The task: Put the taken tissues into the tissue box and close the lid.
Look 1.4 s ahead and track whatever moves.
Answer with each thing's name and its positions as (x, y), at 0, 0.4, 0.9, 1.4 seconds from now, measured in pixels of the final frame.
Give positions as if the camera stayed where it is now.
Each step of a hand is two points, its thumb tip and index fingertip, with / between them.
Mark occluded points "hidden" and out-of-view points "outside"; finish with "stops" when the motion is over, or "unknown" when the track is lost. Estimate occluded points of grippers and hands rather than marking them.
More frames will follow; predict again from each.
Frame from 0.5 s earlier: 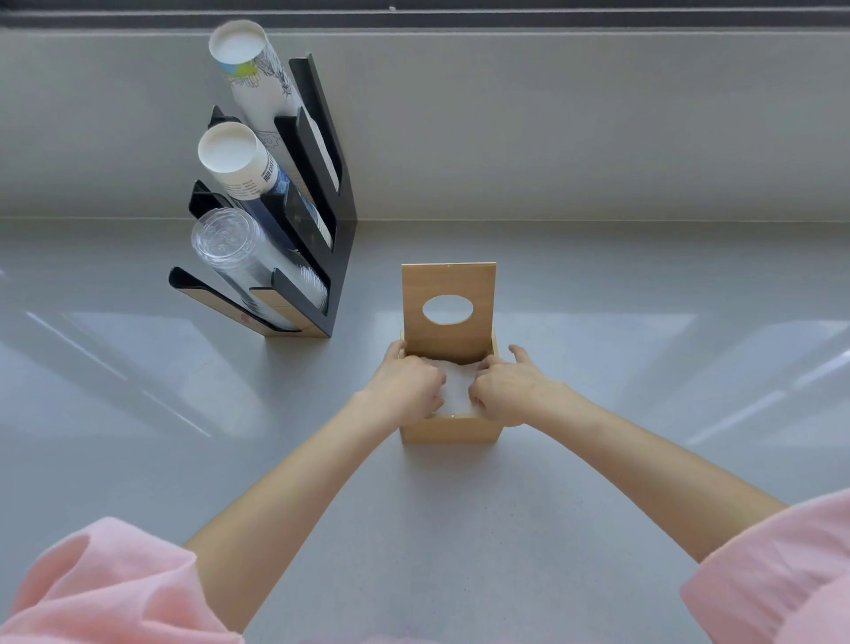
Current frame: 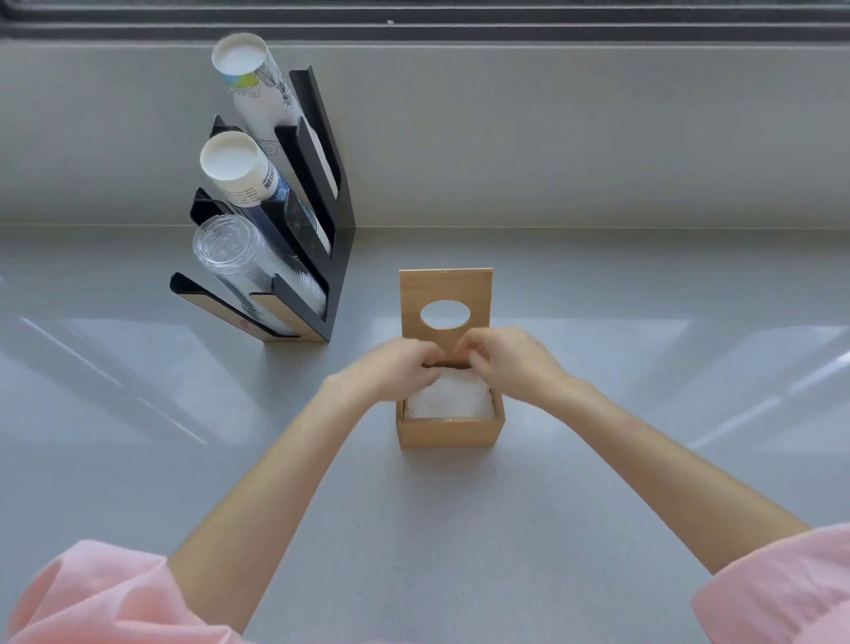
wooden tissue box lid with oval hole: (446, 316) (445, 317) (446, 317) (455, 351)
left hand: (438, 364)/(447, 352) (430, 280)/(433, 240) (426, 278)/(426, 266) (430, 352)/(437, 347)
right hand: (476, 344)/(456, 349) (478, 287)/(470, 249) (484, 288)/(472, 267) (493, 347)/(476, 339)

